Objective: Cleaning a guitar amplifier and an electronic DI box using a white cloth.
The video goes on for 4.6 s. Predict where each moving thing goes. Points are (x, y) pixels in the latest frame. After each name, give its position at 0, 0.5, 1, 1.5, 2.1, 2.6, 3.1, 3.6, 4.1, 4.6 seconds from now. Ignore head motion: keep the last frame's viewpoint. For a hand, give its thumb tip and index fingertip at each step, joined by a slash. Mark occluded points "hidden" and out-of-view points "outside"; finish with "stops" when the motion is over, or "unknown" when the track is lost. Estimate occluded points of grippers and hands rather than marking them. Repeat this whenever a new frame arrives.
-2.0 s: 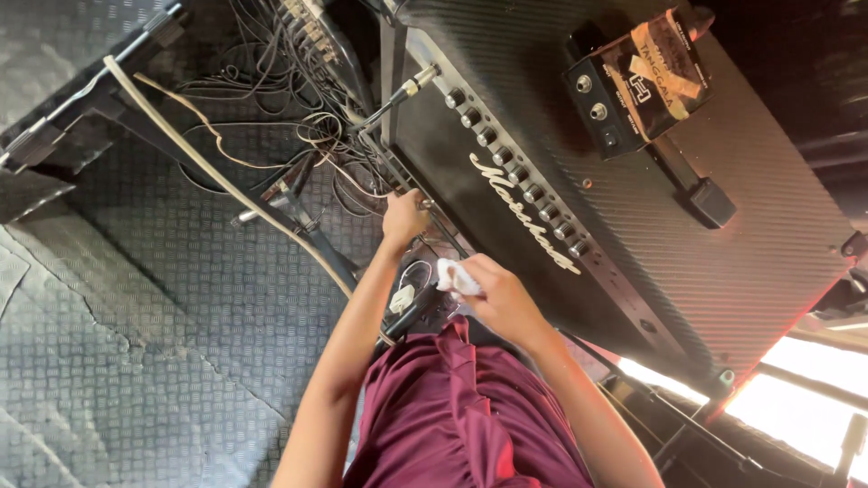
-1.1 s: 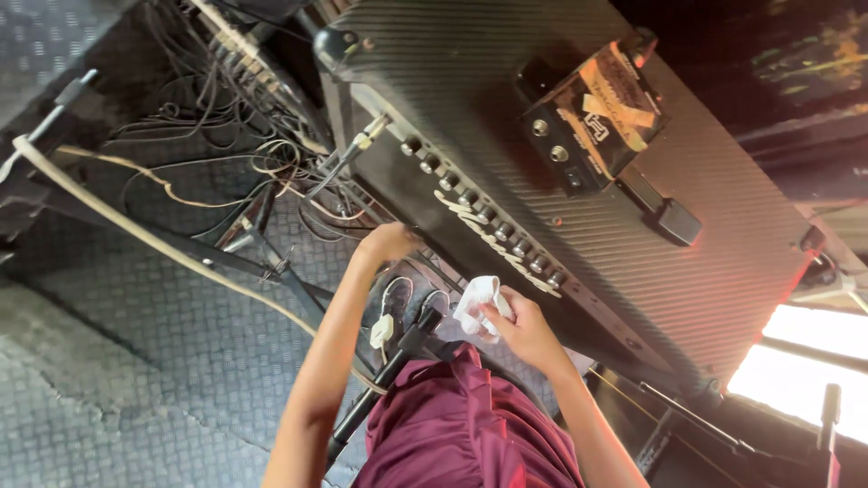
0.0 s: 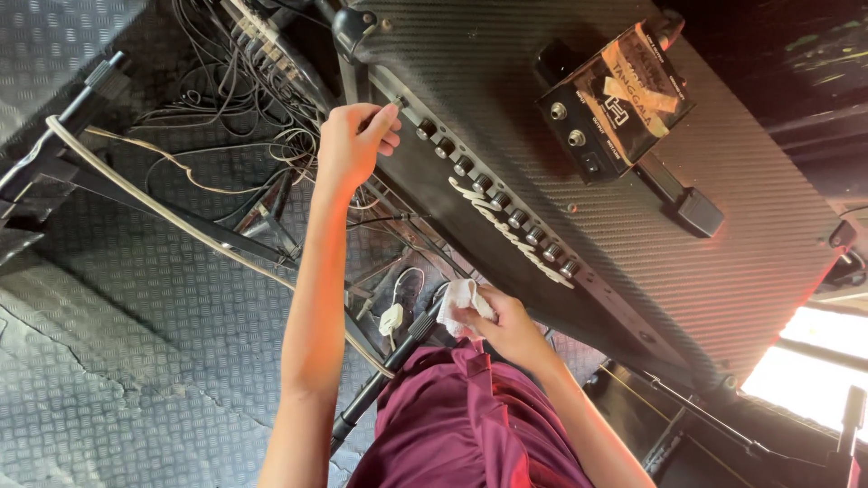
white cloth: (462, 305) (465, 304) (467, 302) (465, 301) (453, 293) (429, 253) (446, 202) (413, 233) (403, 238) (428, 289)
black cable with metal jack plug: (378, 119) (369, 127) (363, 131) (359, 132) (349, 162) (396, 272) (415, 265) (410, 258) (405, 280) (400, 228)
left hand: (392, 110)/(396, 126) (383, 127)/(380, 126) (380, 123)/(382, 134) (375, 136)/(373, 140) (350, 176)/(364, 176) (412, 277)/(387, 255) (405, 280)/(420, 282) (407, 269)/(423, 287) (396, 270)/(413, 297) (428, 280)/(430, 267)
right hand: (461, 320)/(464, 316) (465, 317)/(466, 312) (468, 315)/(468, 311) (465, 316)/(465, 313) (468, 284)/(454, 292) (433, 263)/(417, 252) (469, 192)/(479, 226) (427, 213)/(424, 254) (401, 249)/(406, 243) (437, 300)/(432, 248)

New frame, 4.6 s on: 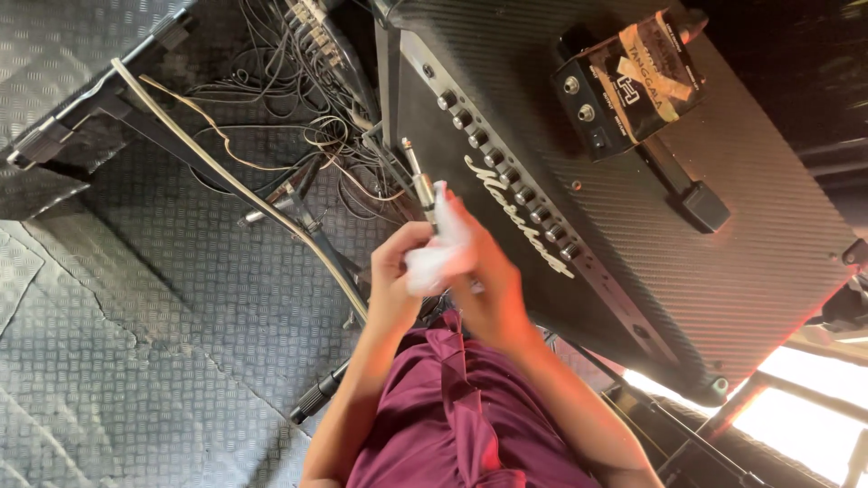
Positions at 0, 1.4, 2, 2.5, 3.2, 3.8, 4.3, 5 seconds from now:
white cloth: (443, 248) (438, 251) (503, 191) (576, 146) (429, 178) (422, 276) (438, 276) (447, 274)
black cable with metal jack plug: (425, 194) (418, 204) (487, 229) (478, 221) (396, 125) (355, 217) (374, 227) (397, 227)
left hand: (444, 245)/(447, 234) (432, 223)/(436, 220) (497, 248)/(496, 234) (473, 243)/(492, 271) (428, 250)/(472, 250) (316, 177)/(370, 172) (313, 180)/(370, 177) (362, 175)/(426, 223)
right hand: (450, 262)/(453, 207) (446, 254)/(449, 211) (492, 209)/(492, 212) (588, 124)/(583, 139) (423, 174)/(440, 194) (419, 282)/(429, 290) (435, 283)/(444, 281) (448, 279)/(442, 269)

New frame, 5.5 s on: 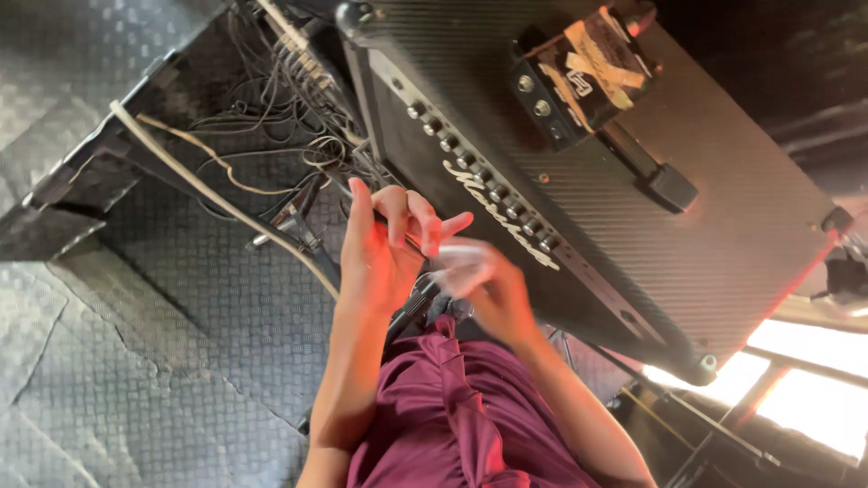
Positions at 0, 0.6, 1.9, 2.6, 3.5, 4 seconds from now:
white cloth: (461, 268) (714, 336) (693, 254) (738, 167) (705, 231) (767, 239)
black cable with metal jack plug: (400, 236) (475, 236) (534, 245) (595, 261) (605, 255) (617, 269)
left hand: (348, 180)/(388, 243) (502, 257)/(495, 283) (563, 268)/(576, 271) (637, 285)/(651, 281) (645, 271)/(653, 257) (651, 290)/(663, 286)
right hand: (446, 273)/(443, 277) (744, 322)/(724, 316) (684, 264)/(715, 247) (728, 197)/(761, 151) (717, 271)/(721, 229) (765, 271)/(801, 243)

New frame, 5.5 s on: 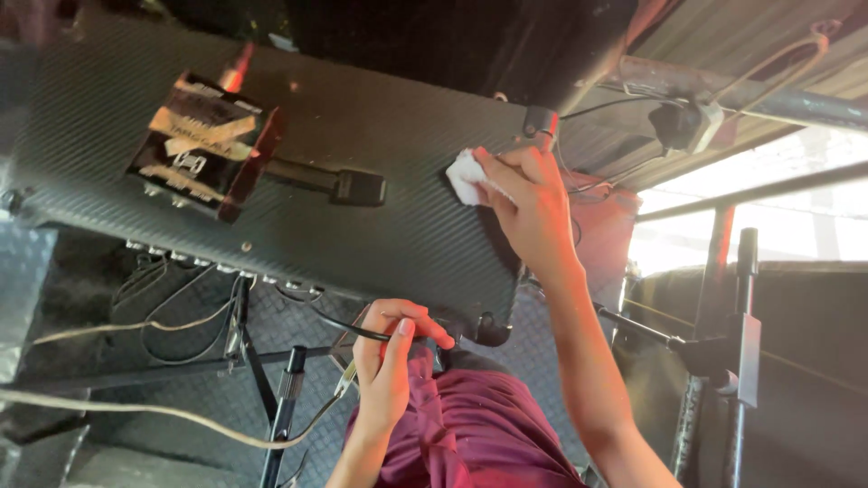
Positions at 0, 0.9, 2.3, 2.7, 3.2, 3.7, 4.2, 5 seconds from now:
white cloth: (469, 178) (429, 210) (249, 90) (419, 103) (480, 203) (505, 193) (337, 184) (260, 138)
black cable with metal jack plug: (362, 332) (279, 332) (254, 291) (289, 282) (377, 262) (415, 256) (298, 292) (174, 221)
black DI box with tape: (203, 145) (203, 145) (167, 60) (147, 45) (147, 45) (147, 45) (147, 45) (197, 99)
left hand: (410, 325)/(422, 314) (320, 307)/(293, 281) (294, 291)/(295, 268) (327, 281)/(350, 267) (424, 248)/(450, 227) (458, 243)/(481, 220) (341, 270)/(348, 231) (206, 188)/(189, 154)
right hand: (486, 189)/(475, 157) (409, 194)/(404, 157) (210, 121)/outside (404, 80)/(407, 34) (510, 235)/(486, 200) (520, 186)/(541, 226) (379, 194)/(341, 171) (242, 140)/(171, 38)

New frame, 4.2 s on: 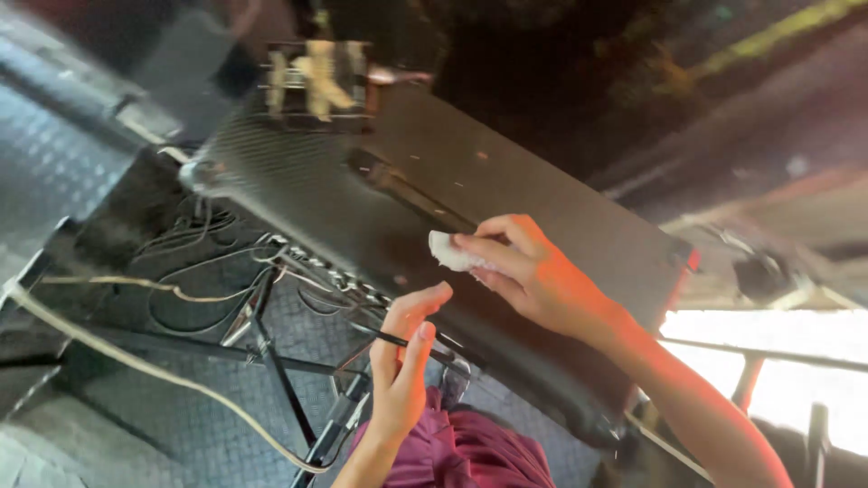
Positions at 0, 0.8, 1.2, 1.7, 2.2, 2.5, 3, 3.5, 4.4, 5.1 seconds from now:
white cloth: (450, 251) (373, 176) (389, 192) (387, 163) (364, 172) (342, 162) (327, 199) (364, 268) (446, 292) (528, 351)
black cable with metal jack plug: (385, 336) (281, 230) (303, 261) (313, 287) (284, 268) (286, 259) (280, 275) (302, 330) (368, 355) (423, 365)
black DI box with tape: (317, 83) (325, 123) (334, 150) (321, 156) (298, 172) (295, 169) (291, 170) (261, 145) stops
left hand: (431, 329)/(443, 294) (324, 212)/(316, 176) (347, 242)/(342, 216) (347, 262)/(350, 249) (320, 240)/(316, 219) (315, 236)/(325, 214) (309, 251)/(311, 232) (334, 312)/(335, 303) (403, 344)/(410, 341) (451, 359)/(473, 367)
right hand: (482, 271)/(460, 243) (353, 171)/(329, 70) (380, 203)/(345, 95) (388, 163)/(293, 110) (358, 172)/(264, 133) (362, 182)/(257, 122) (314, 213)/(281, 167) (399, 285)/(366, 268) (457, 308)/(448, 310) (532, 380)/(526, 385)

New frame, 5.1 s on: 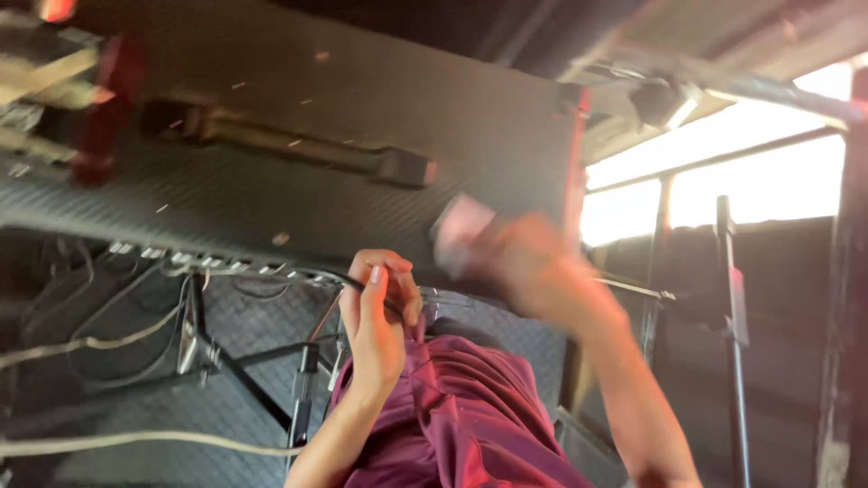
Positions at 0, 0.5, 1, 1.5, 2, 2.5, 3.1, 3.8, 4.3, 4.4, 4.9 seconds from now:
white cloth: (461, 233) (524, 145) (415, 244) (406, 228) (325, 357) (232, 411) (224, 404) (219, 442) (223, 454) (223, 464) (278, 453)
black cable with metal jack plug: (349, 282) (399, 279) (359, 309) (353, 331) (303, 369) (245, 413) (237, 398) (235, 432) (225, 453) (221, 463) (226, 471)
left hand: (375, 264)/(404, 266) (427, 261)/(452, 264) (388, 294)/(414, 290) (363, 322)/(395, 331) (330, 358)/(360, 383) (250, 435)/(292, 423) (268, 401)/(286, 385) (267, 431)/(291, 412) (257, 454)/(279, 431) (255, 464)/(279, 440) (260, 481)/(284, 464)
right hand: (473, 259)/(472, 268) (528, 182)/(517, 157) (433, 264)/(429, 258) (450, 246)/(420, 230) (337, 365)/(277, 358) (253, 400)/(219, 413) (238, 389)/(201, 413) (232, 425)/(193, 460) (212, 459)/(192, 459) (211, 472)/(202, 469) (252, 476)/(253, 466)

